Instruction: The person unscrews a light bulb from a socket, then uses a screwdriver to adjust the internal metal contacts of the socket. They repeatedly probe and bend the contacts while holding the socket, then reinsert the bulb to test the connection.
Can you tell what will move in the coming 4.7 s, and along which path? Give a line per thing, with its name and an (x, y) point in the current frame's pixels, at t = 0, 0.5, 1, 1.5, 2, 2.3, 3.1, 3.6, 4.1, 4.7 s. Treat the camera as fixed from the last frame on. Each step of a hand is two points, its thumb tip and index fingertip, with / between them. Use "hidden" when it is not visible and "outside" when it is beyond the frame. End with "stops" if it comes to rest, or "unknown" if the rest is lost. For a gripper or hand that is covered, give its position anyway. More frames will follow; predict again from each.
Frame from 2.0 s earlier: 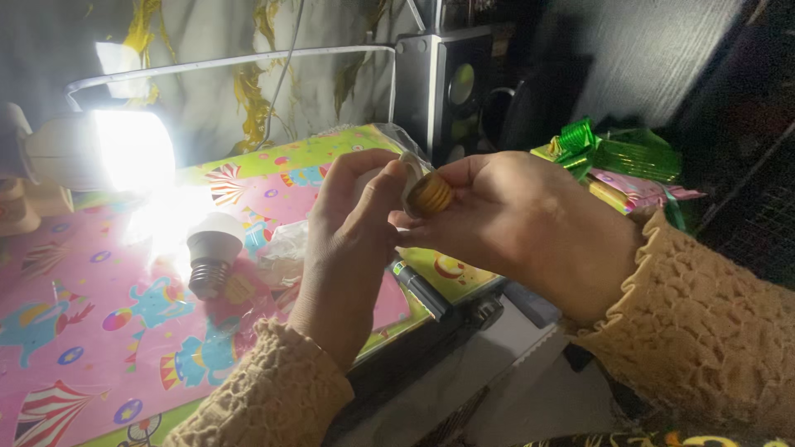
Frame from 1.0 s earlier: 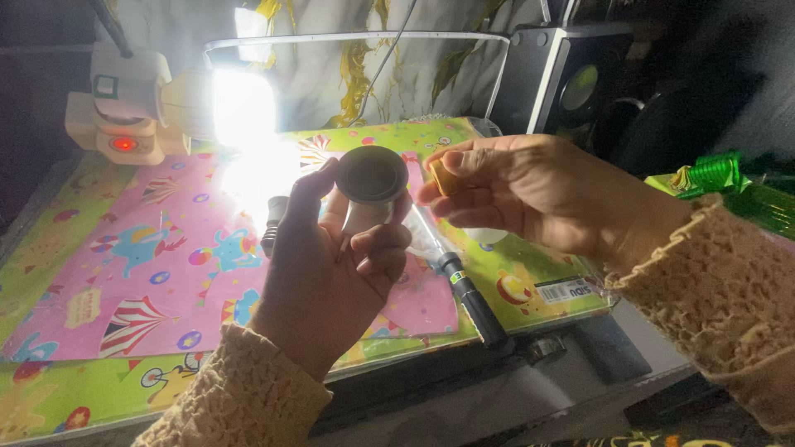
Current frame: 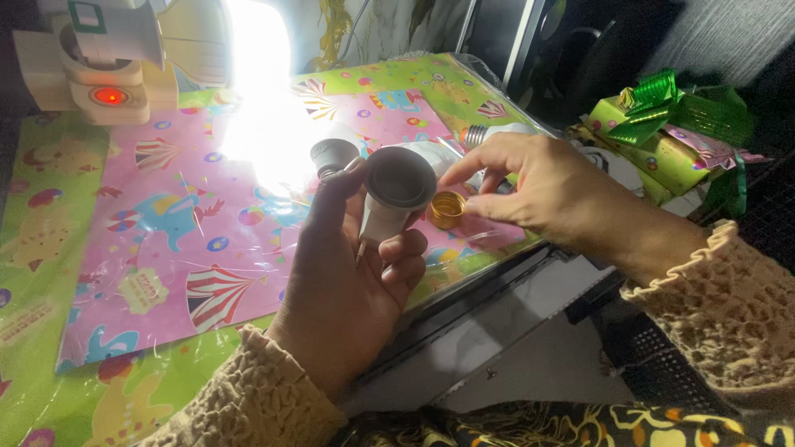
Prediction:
white plug-in bulb socket: (395, 192) (421, 204) (386, 177) (73, 170) (31, 158) (64, 159) (155, 155) (345, 130) (354, 13) (454, 59)
brass threaded socket sleeve: (446, 209) (455, 166) (390, 165) (69, 148) (27, 140) (62, 143) (157, 136) (349, 116) outside (459, 49)
left hand: (360, 163)/(394, 164) (394, 172)/(415, 176) (344, 148)/(384, 154) (7, 135)/(62, 160) outside/(19, 136) outside/(60, 145) (103, 121)/(153, 136) (306, 95)/(341, 123) outside/(356, 3) (423, 15)/(458, 43)
right hand: (474, 212)/(455, 191) (484, 181)/(483, 170) (439, 88)/(417, 92) (75, 58)/(59, 19) (92, 60)/(91, 33) (92, 41)/(93, 19) (428, 159)/(428, 166) (459, 202)/(443, 194) (465, 157)/(447, 157) (493, 224)/(478, 210)

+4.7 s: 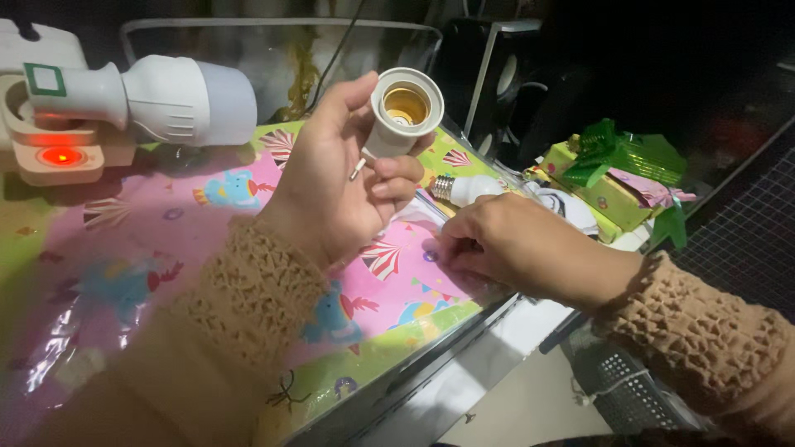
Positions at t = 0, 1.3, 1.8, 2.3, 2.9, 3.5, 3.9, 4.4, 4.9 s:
white plug-in bulb socket: (401, 114) (412, 126) (417, 133) (419, 149) (422, 142) stops
brass threaded socket sleeve: (405, 106) (417, 118) (421, 121) (426, 138) (427, 135) stops
left hand: (368, 76)/(404, 99) (380, 90)/(404, 119) (386, 100)/(419, 122) (395, 117)/(413, 142) (394, 104)/(416, 132) (395, 112)/(421, 142) (396, 113)/(423, 139) (391, 119)/(425, 138) (399, 113)/(435, 136)
right hand: (455, 269)/(439, 255) (508, 142)/(507, 143) (479, 152)/(476, 166) (452, 202)/(452, 195) (530, 191)/(529, 195) (491, 209)/(484, 201) (497, 216)/(491, 197) (495, 211)/(492, 202) (476, 209)/(476, 197)

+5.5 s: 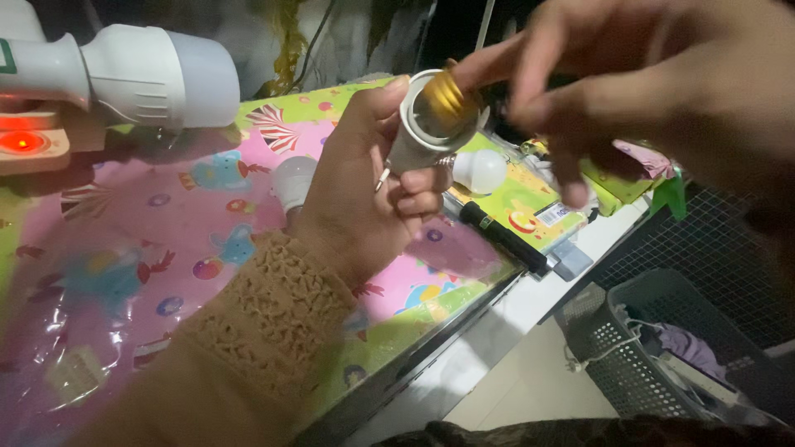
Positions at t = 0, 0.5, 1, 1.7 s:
white plug-in bulb socket: (432, 122) (428, 128) (427, 125) (442, 135)
brass threaded socket sleeve: (450, 97) (438, 102) (432, 116) (448, 121)
left hand: (395, 84)/(433, 104) (395, 87)/(433, 107) (389, 89)/(432, 109) (416, 97)/(436, 129)
right hand: (545, 116)/(531, 121) (549, 136)/(541, 144) (540, 136)/(529, 143) (514, 193)/(513, 204)

